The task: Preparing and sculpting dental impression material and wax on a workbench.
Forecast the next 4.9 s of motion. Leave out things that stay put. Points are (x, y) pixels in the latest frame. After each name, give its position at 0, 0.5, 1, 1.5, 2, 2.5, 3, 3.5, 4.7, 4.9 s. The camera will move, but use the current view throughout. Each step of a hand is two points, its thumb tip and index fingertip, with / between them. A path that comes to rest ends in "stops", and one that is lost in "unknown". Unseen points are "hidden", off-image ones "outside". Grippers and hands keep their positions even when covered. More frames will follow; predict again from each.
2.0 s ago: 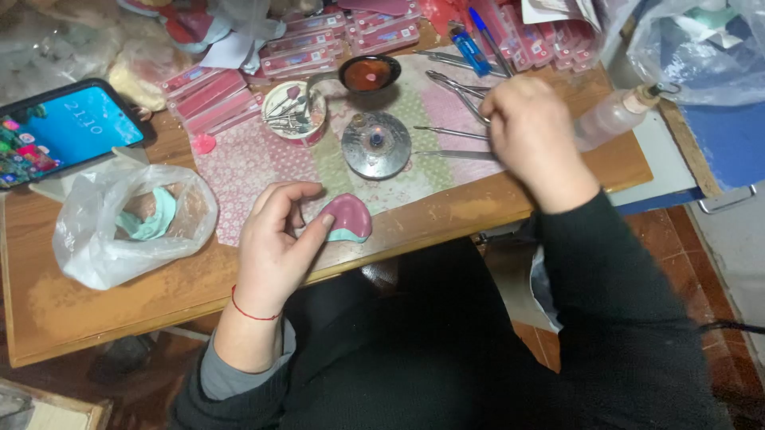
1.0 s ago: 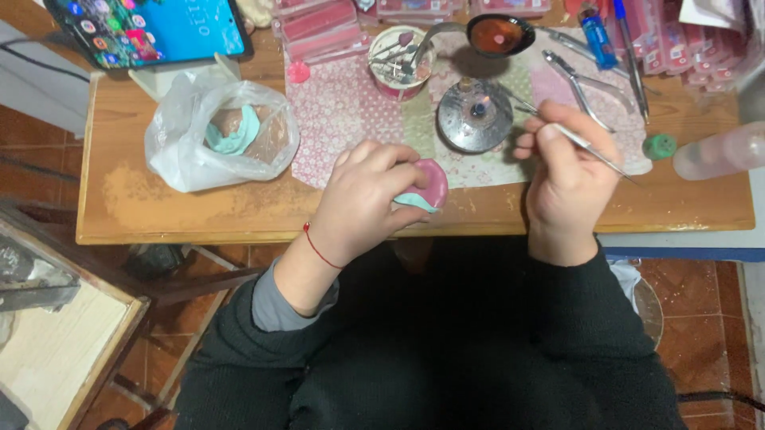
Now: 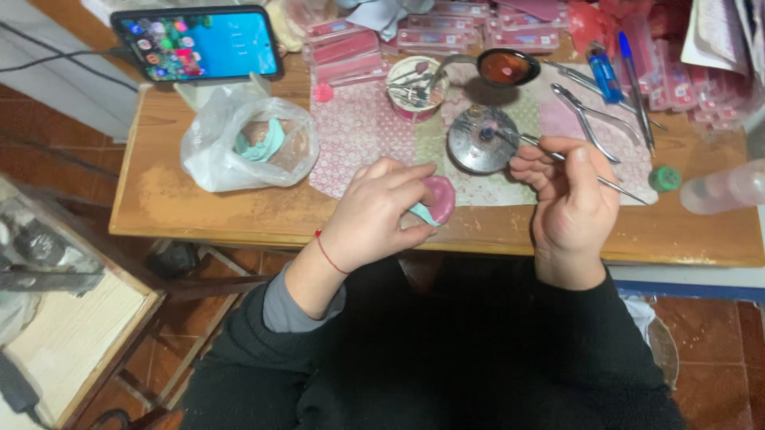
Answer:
dental cast with pink wax plate: (435, 201) (428, 197) (427, 200) (428, 201) (428, 200) (429, 194) (430, 187) stops
long metal wax carver: (569, 164) (568, 166) (564, 166) (566, 165) (567, 164) (564, 161) (566, 158) (499, 253) (515, 225) (512, 223)
left hand: (428, 231)/(426, 202) (424, 231)/(419, 199) (418, 231)/(420, 194) (421, 233)/(421, 195) (422, 230)/(422, 197) (418, 225)/(424, 194) (427, 226)/(426, 188) (427, 216)/(424, 187) (419, 221)/(415, 195) (418, 221)/(415, 195)
right hand: (584, 146)/(553, 143) (580, 153)/(549, 159) (576, 153)/(548, 162) (576, 153)/(548, 161) (576, 152)/(548, 160) (573, 147)/(548, 149) (576, 143)/(547, 138) (471, 234)/(488, 234) (489, 205)/(502, 215) (487, 203)/(499, 213)

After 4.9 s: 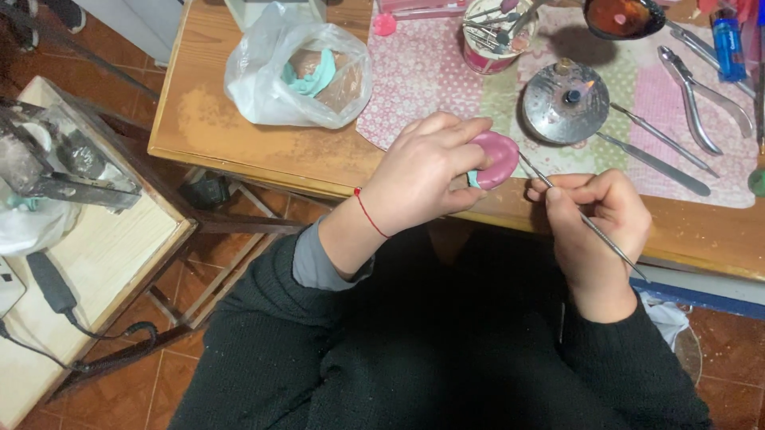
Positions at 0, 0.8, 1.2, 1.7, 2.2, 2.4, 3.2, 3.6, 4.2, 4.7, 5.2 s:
dental cast with pink wax plate: (494, 160) (479, 167) (468, 174) (488, 160) (505, 159) (505, 158) (505, 159) (503, 158) (505, 162) (511, 160) (526, 162)
long metal wax carver: (581, 215) (635, 164) (621, 165) (638, 164) (660, 164) (660, 168) (586, 226) (579, 217) (593, 201) (598, 193) outside
left hand: (473, 196)/(478, 167) (470, 195)/(478, 155) (467, 201)/(472, 172) (475, 201)/(480, 170) (479, 195)/(490, 171) (481, 197)/(490, 171) (485, 193)/(488, 172) (485, 195)/(486, 173) (477, 199)/(485, 178) (478, 197)/(488, 173) (486, 195)/(499, 166)
right hand: (555, 188)/(568, 201) (642, 142)/(625, 141) (629, 147)/(613, 144) (636, 146)/(623, 133) (643, 149)/(630, 131) (642, 150)/(624, 124) (542, 204)/(542, 200) (539, 194)/(537, 191) (548, 183)/(540, 179) (556, 187)/(545, 181) (762, 110)/outside

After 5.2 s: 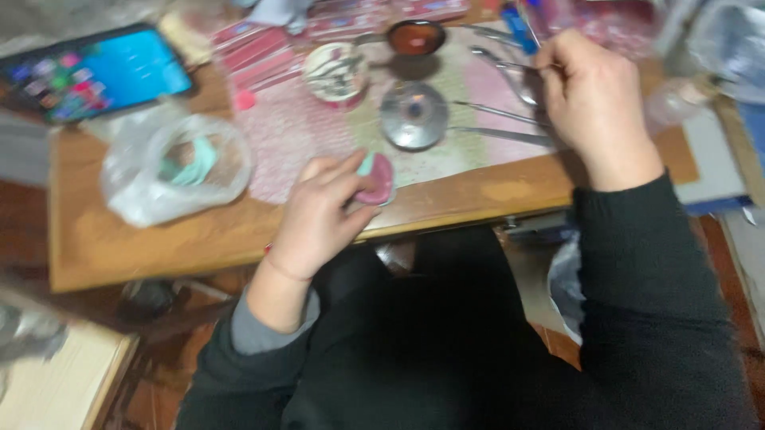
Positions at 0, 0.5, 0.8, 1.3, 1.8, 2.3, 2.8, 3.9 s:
dental cast with pink wax plate: (374, 179) (341, 203) (144, 189) (126, 192) (109, 206) (194, 164) hidden (150, 183)
long metal wax carver: (544, 48) (509, 88) stops
teal horseshoe-shaped dental cast: (191, 165) (191, 165) (189, 173) (186, 187) (254, 196) (303, 219) (333, 248) (349, 230)
translucent plastic bag: (174, 165) (174, 165) (174, 165) (174, 165) (182, 165) (161, 163) (115, 187) (115, 187)
left hand: (374, 213)/(371, 186) (349, 235)/(336, 212) (187, 224)/(152, 213) (151, 220)/(124, 207) (146, 230)/(109, 221) (199, 186)/(193, 173) (218, 208)/(194, 189) (310, 250)/(294, 240)
right hand: (547, 71)/(544, 58) (541, 110)/(536, 106) (294, 189)/(285, 180) (191, 175)/(189, 160) (232, 162)/(221, 159) (316, 172)/(301, 158) (358, 207)/(352, 199) (388, 209)/(400, 201)

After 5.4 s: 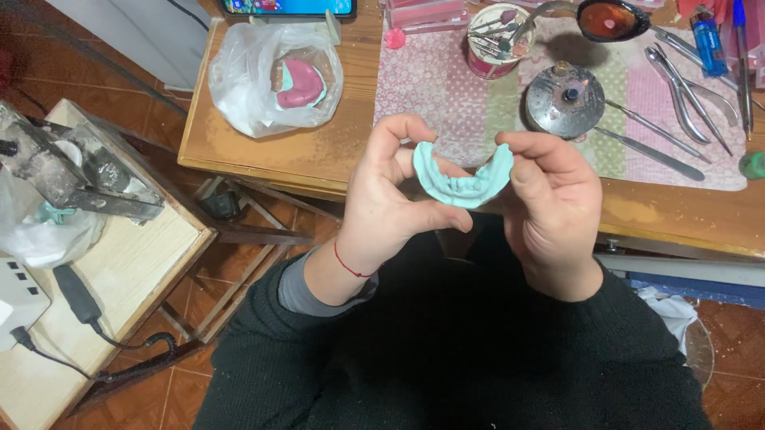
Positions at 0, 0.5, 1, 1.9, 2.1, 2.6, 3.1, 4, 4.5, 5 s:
teal horseshoe-shaped dental cast: (463, 188) (468, 178) (467, 183) (461, 167) (450, 170) (471, 187) (466, 198) (453, 194) (465, 199) (469, 197)
flat-handled metal scalpel: (654, 154) (654, 154) (654, 154) (639, 175) (664, 166) (495, 217) (490, 224) (490, 223) stops
left hand: (464, 217)/(427, 139) (464, 212)/(436, 118) (463, 222)/(462, 114) (469, 191)/(439, 114) (463, 192)/(421, 128) (475, 196)/(425, 179) (469, 206)/(422, 188) (465, 221)/(415, 154) (468, 209)/(419, 175) (461, 198)/(449, 166)
right hand: (521, 165)/(510, 142) (522, 177)/(518, 154) (509, 199)/(522, 175) (662, 192)/(659, 166) (655, 191)/(661, 174) (515, 234)/(515, 219) (512, 242)/(508, 227) (508, 242)/(513, 224) (508, 238)/(509, 223) (517, 227)/(519, 216)

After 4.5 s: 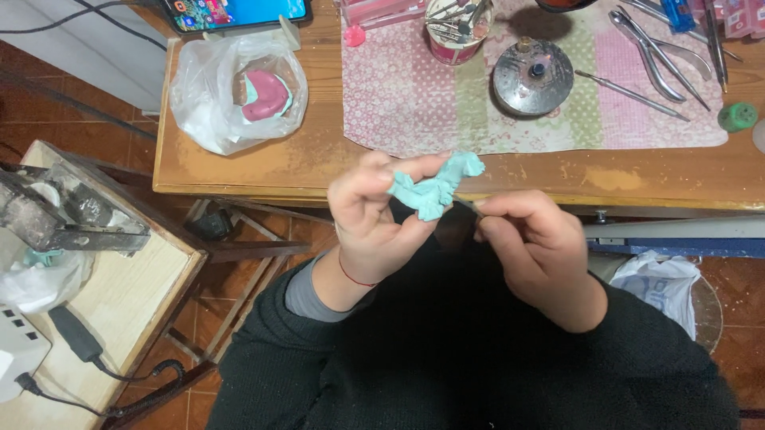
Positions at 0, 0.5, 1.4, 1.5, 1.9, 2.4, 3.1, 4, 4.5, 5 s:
flat-handled metal scalpel: (469, 207) (470, 202) (463, 201) (464, 201) (461, 200) (459, 198) (467, 194) (460, 199) (457, 198) (460, 193)
left hand: (442, 198)/(383, 172) (432, 188)/(406, 160) (432, 190)/(453, 155) (430, 189)/(453, 153) (426, 186)/(459, 155) (426, 188)/(454, 156) (428, 182)/(425, 152) (424, 184)/(438, 149) (422, 186)/(442, 155) (426, 185)/(438, 146)
right hand: (488, 221)/(486, 206) (494, 208)/(494, 197) (485, 210)/(484, 202) (484, 209)/(483, 202) (482, 208)/(482, 202) (476, 213)/(480, 204) (485, 204)/(492, 200) (478, 209)/(481, 203) stops

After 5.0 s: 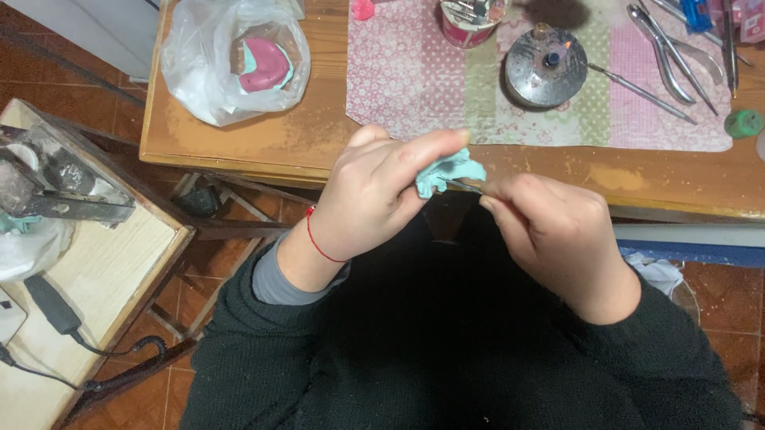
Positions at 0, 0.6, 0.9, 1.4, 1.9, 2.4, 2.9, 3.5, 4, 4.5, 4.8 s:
teal horseshoe-shaped dental cast: (447, 173) (450, 182) (450, 184) (446, 180) (439, 177) (438, 175) (440, 171) (487, 168) (267, 122) (232, 139) (323, 179)
flat-handled metal scalpel: (472, 189) (480, 195) (480, 196) (472, 195) (470, 199) (468, 191) (468, 188) (534, 194) (440, 198) (341, 215) (454, 162)
left hand: (440, 178)/(459, 138) (438, 176)/(471, 146) (438, 177)/(475, 150) (437, 179)/(471, 145) (436, 179)/(435, 147) (435, 177)/(435, 142) (434, 172)/(451, 132) (468, 154)/(523, 168) (305, 133)/(226, 47) (259, 154)/(169, 76) (331, 176)/(286, 138)
right hand: (485, 204)/(496, 202) (500, 207)/(503, 198) (500, 208)/(504, 199) (487, 209)/(495, 202) (487, 207)/(498, 203) (482, 202)/(490, 201) (478, 201)/(488, 201) (534, 204)/(547, 196) (446, 205)/(465, 195) (357, 234)/(361, 220) (452, 177)/(452, 162)

